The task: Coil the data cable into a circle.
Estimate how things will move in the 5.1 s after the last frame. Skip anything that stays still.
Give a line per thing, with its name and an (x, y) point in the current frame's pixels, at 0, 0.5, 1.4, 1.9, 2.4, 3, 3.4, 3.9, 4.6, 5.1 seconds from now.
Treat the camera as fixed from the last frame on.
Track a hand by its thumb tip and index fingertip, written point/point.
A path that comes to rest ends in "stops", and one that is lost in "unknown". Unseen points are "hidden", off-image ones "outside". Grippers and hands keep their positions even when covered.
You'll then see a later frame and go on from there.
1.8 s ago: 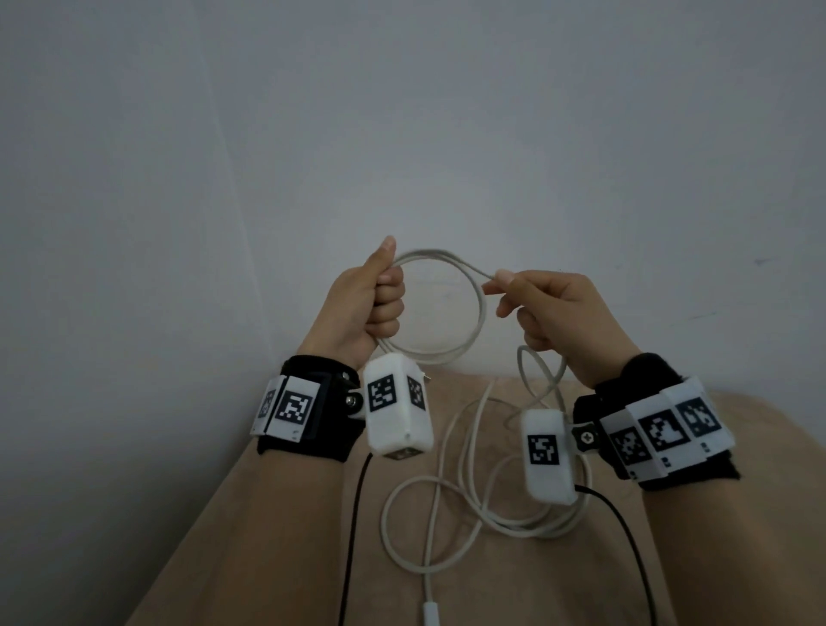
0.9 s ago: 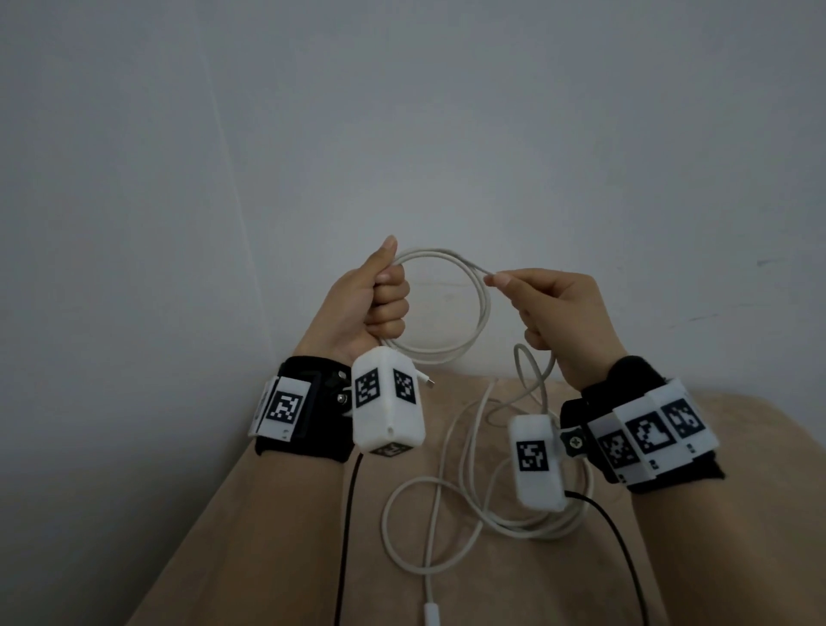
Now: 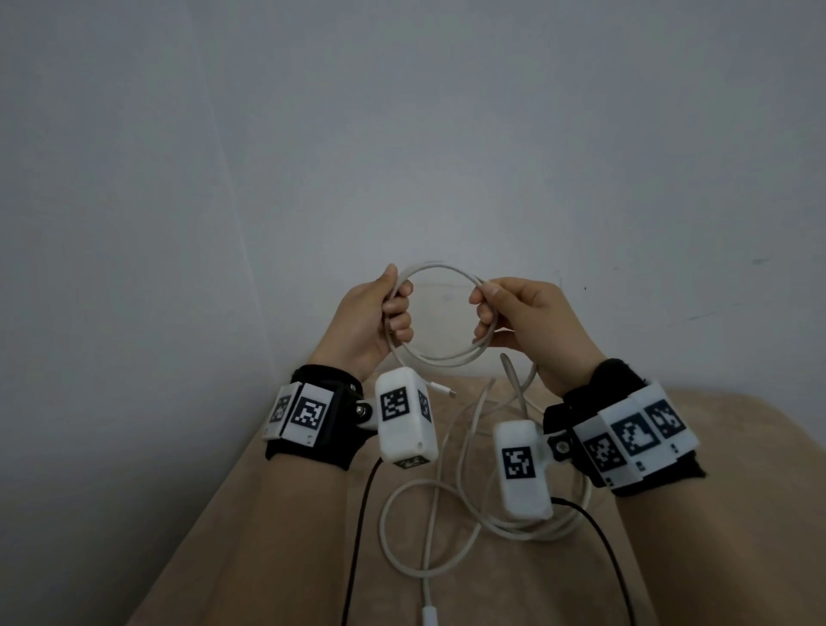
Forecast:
white data cable: (467, 358) (468, 382) (437, 317) (443, 327) (443, 328) (450, 329) (457, 363) (467, 400) (463, 378) (461, 376)
left hand: (393, 263)/(404, 291) (436, 269)/(430, 308) (350, 216)/(363, 258) (368, 235)/(377, 272) (359, 250)/(375, 281) (367, 261)/(375, 278) (396, 273)/(416, 293) (426, 281)/(443, 325) (409, 267)/(403, 300) (405, 265)/(402, 300)
right hand: (487, 285)/(471, 307) (472, 296)/(457, 319) (438, 330)/(424, 348) (436, 328)/(420, 314) (462, 288)/(466, 274) (477, 285)/(454, 287) (486, 293)/(471, 304) (474, 311)/(462, 333) (467, 303)/(456, 309) (476, 286)/(461, 290)

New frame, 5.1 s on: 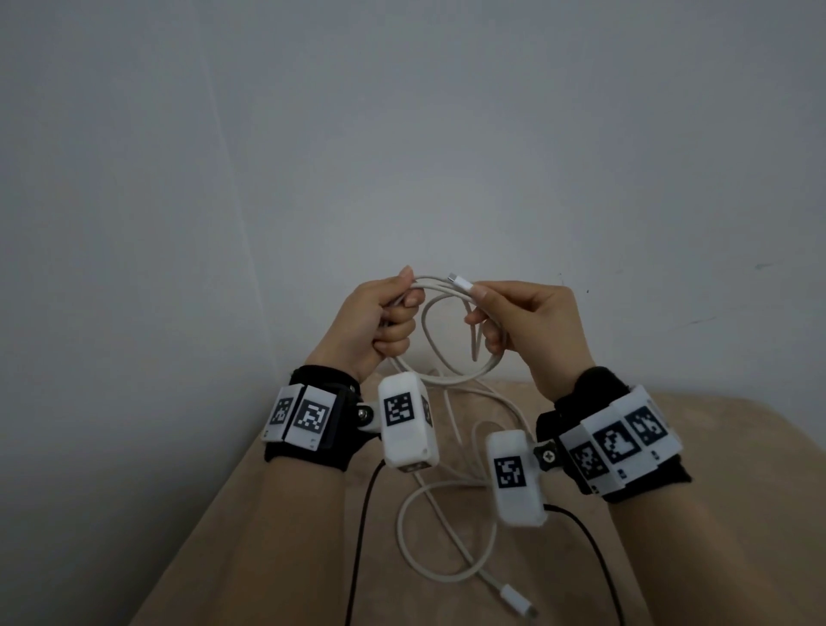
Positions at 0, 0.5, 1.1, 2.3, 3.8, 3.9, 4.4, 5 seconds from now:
white data cable: (465, 378) (458, 361) (463, 367) (462, 359) (467, 350) (471, 351) (474, 354) (477, 356)
left hand: (409, 267)/(406, 302) (385, 258)/(383, 291) (393, 267)/(388, 294) (380, 263)/(377, 288) (387, 238)/(391, 271) (391, 241)/(395, 274) (397, 250)/(403, 279) (406, 244)/(406, 279)
right hand: (480, 288)/(465, 292) (515, 297)/(495, 310) (529, 294)/(525, 290) (544, 356)/(555, 345) (482, 286)/(491, 252) (483, 292)/(500, 240) (485, 297)/(483, 275) (557, 247)/(561, 243)

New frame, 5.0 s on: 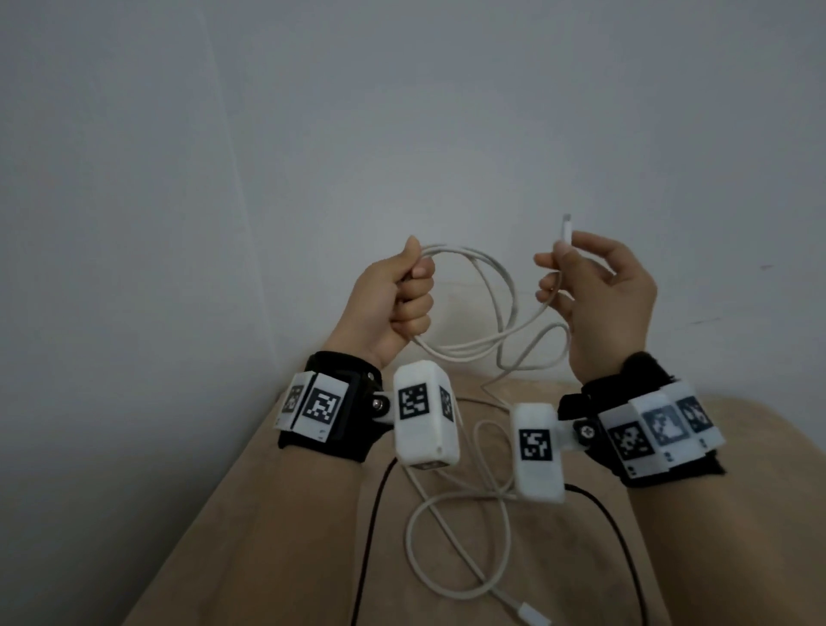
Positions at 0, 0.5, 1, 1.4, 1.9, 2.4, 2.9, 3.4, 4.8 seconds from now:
white data cable: (480, 351) (483, 361) (487, 375) (489, 380) (487, 371) (482, 377) (490, 389) (490, 382) (464, 347)
left hand: (411, 237)/(411, 273) (415, 245)/(415, 276) (432, 252)/(432, 284) (448, 263)/(444, 296) (436, 260)/(432, 290) (423, 279)/(455, 301) (478, 251)/(492, 271) (488, 244)/(477, 317) (405, 215)/(380, 263)
right hand: (563, 244)/(568, 240) (511, 255)/(464, 281) (470, 299)/(487, 268) (506, 258)/(500, 317) (543, 243)/(496, 272) (504, 274)/(482, 283) (469, 279)/(480, 275) (472, 283)/(492, 269) (490, 275)/(465, 268)

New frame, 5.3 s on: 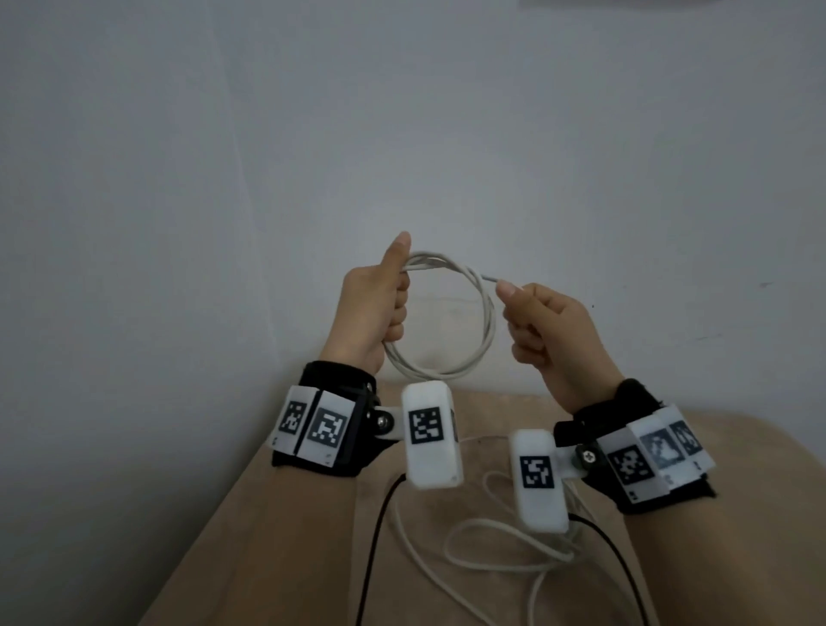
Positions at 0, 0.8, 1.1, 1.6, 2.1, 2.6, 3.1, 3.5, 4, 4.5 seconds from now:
white data cable: (470, 364) (484, 374) (492, 382) (491, 402) (484, 378) (486, 378) (491, 396) (468, 350) (415, 312) (460, 339)
left hand: (409, 236)/(385, 284) (420, 260)/(419, 305) (427, 276)/(438, 308) (468, 268)/(441, 311) (426, 246)/(407, 288) (430, 260)/(421, 301) (470, 275)/(438, 315) (412, 236)/(390, 281) (323, 230)/(324, 277) (384, 233)/(377, 278)
right hand: (497, 286)/(526, 318) (511, 276)/(481, 284) (519, 276)/(492, 289) (495, 285)/(468, 298) (497, 286)/(470, 308) (498, 287)/(475, 297) (488, 288)/(468, 321) (497, 290)/(476, 336) (534, 318)/(530, 324) (472, 332)/(452, 305)

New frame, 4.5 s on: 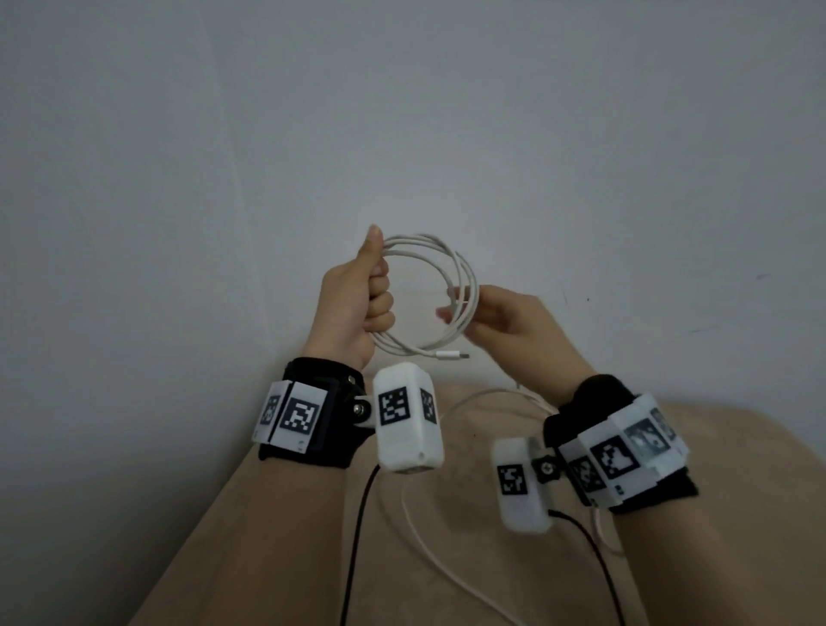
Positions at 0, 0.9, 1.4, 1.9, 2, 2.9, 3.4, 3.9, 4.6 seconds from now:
white data cable: (454, 333) (451, 329) (459, 328) (474, 341) (476, 347) (488, 399) (472, 364) (480, 408) (442, 346)
left hand: (376, 227)/(370, 272) (371, 229)/(372, 274) (361, 232)/(372, 276) (400, 254)/(408, 291) (410, 264)/(414, 296) (465, 276)/(434, 317) (402, 250)/(390, 289) (463, 288)/(440, 345) (393, 247)/(365, 292)
right hand: (467, 326)/(446, 299) (485, 287)/(476, 267) (479, 280)/(458, 293) (512, 279)/(491, 277) (517, 280)/(499, 283) (492, 266)/(466, 303) (470, 315)/(459, 328) (456, 346)/(457, 366) (506, 316)/(496, 299)

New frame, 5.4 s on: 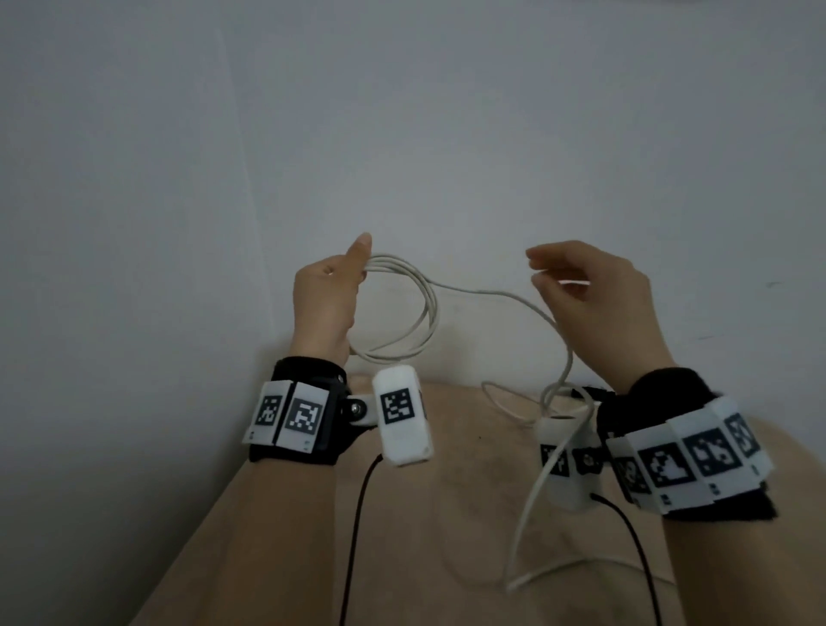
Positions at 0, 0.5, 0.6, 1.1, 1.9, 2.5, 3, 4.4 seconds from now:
white data cable: (431, 325) (442, 327) (448, 327) (445, 326) (458, 315) (471, 338) (457, 340) (480, 383)
left hand: (366, 234)/(353, 278) (366, 226)/(353, 269) (369, 225)/(355, 270) (376, 226)/(365, 269) (381, 211)/(366, 260) (423, 237)/(399, 281) (402, 220)/(379, 266) (410, 265)/(424, 297)
right hand: (539, 276)/(526, 255) (477, 327)/(471, 291) (485, 320)/(476, 292) (542, 329)/(536, 341) (527, 292)/(510, 294) (438, 325)/(444, 253) (450, 314)/(482, 309) (477, 294)/(472, 323)

